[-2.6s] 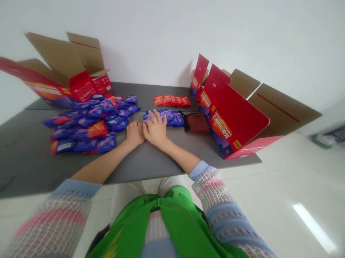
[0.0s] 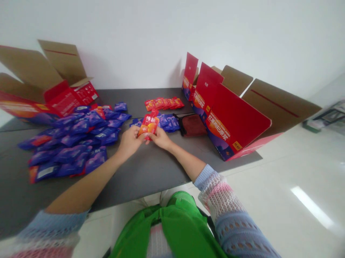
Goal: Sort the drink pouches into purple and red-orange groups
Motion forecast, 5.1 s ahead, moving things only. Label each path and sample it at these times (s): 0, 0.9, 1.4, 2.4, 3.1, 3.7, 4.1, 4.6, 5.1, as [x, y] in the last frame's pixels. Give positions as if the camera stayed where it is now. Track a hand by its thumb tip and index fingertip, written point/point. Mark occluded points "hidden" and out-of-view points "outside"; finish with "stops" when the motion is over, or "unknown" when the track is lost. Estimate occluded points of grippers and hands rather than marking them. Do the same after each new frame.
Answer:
red-orange drink pouch: [148, 126] [148, 133] [152, 133] [147, 126] [163, 103] hidden hidden hidden hidden
left hand: [148, 134]/[144, 133] [157, 145]/[153, 140] [156, 145]/[154, 144] [151, 141]/[152, 133] [144, 142]/[151, 141] [146, 142]/[153, 142] [146, 142]/[152, 142] [131, 134]/[131, 129] unknown
right hand: [142, 132]/[144, 131] [146, 129]/[151, 134] unknown

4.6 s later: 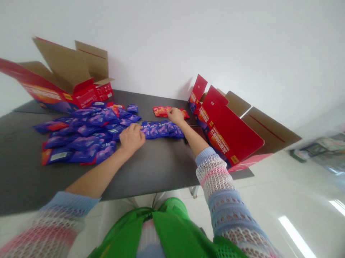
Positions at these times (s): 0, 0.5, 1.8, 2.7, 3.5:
purple drink pouch: hidden hidden [163, 126] [156, 132] [161, 146]
right hand: [169, 112]/[169, 115] [170, 123]/[172, 124] [152, 137]/[156, 136] [152, 146]/[157, 143] [160, 134]/[163, 136]

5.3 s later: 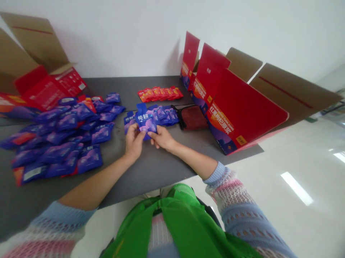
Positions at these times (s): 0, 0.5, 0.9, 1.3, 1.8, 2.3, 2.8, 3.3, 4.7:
purple drink pouch: [145, 123] [138, 118] [138, 117] [140, 120] [140, 120] [140, 120] [140, 120] hidden hidden
purple drink pouch: hidden hidden hidden hidden hidden hidden [80, 120] [141, 118] [153, 123]
right hand: [147, 133]/[150, 134] [149, 130]/[150, 126] [150, 134]/[147, 134] [149, 134]/[146, 134] [148, 140]/[144, 140] [149, 139]/[146, 139] [142, 140]/[143, 140] [148, 139]/[149, 133] [156, 131]/[162, 140]

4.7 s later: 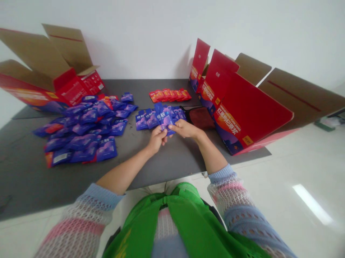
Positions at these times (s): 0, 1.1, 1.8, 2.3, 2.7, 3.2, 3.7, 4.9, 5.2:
purple drink pouch: [164, 120] [163, 120] [164, 122] [165, 121] [165, 125] [165, 127] [165, 130] [154, 129] [153, 125]
left hand: [169, 128]/[168, 131] [164, 128]/[162, 134] [166, 127]/[164, 133] [164, 128]/[156, 137] [163, 127]/[157, 133] [160, 128]/[155, 131] [159, 129]/[159, 132] [144, 117]/[143, 123] [140, 116]/[142, 123]
right hand: [167, 127]/[171, 137] [163, 131]/[172, 133] [162, 131]/[170, 137] [165, 128]/[163, 139] [165, 133]/[167, 142] [162, 138]/[164, 142] [165, 124]/[174, 134] [151, 137]/[153, 142] [154, 130]/[156, 139]

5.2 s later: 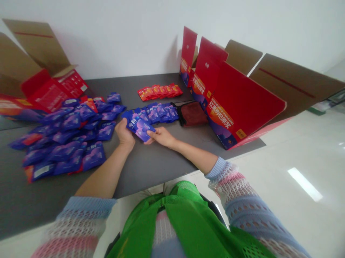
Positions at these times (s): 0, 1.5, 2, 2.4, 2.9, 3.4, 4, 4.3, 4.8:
purple drink pouch: [139, 126] [128, 122] stops
purple drink pouch: hidden hidden hidden hidden [70, 115] [150, 114] [160, 118] [155, 116] [151, 119]
left hand: [126, 117]/[130, 125] [121, 123]/[129, 123] [97, 117]/[96, 118] [74, 124]/[55, 126] [65, 120]/[67, 122] unknown
right hand: [142, 131]/[146, 140] [164, 116]/[168, 123] [162, 116]/[166, 125] [158, 120]/[165, 128] [161, 117]/[166, 125] [156, 120]/[153, 111] [153, 119]/[158, 117] [149, 125]/[153, 118] [150, 128]/[152, 126]

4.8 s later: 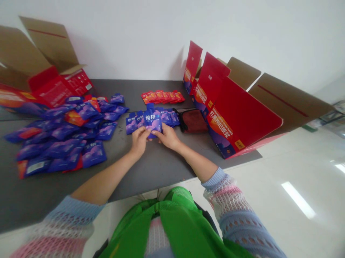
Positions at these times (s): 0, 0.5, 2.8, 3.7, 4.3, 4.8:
purple drink pouch: [153, 123] [149, 143] [133, 121] stops
left hand: [152, 129]/[150, 134] [147, 125]/[146, 132] [130, 127]/[132, 123] [76, 119]/[73, 115] unknown
right hand: [151, 131]/[154, 129] [146, 140]/[153, 145] [176, 115]/[179, 112] [180, 112]/[180, 112] [174, 117]/[172, 116] [175, 116]/[173, 115]

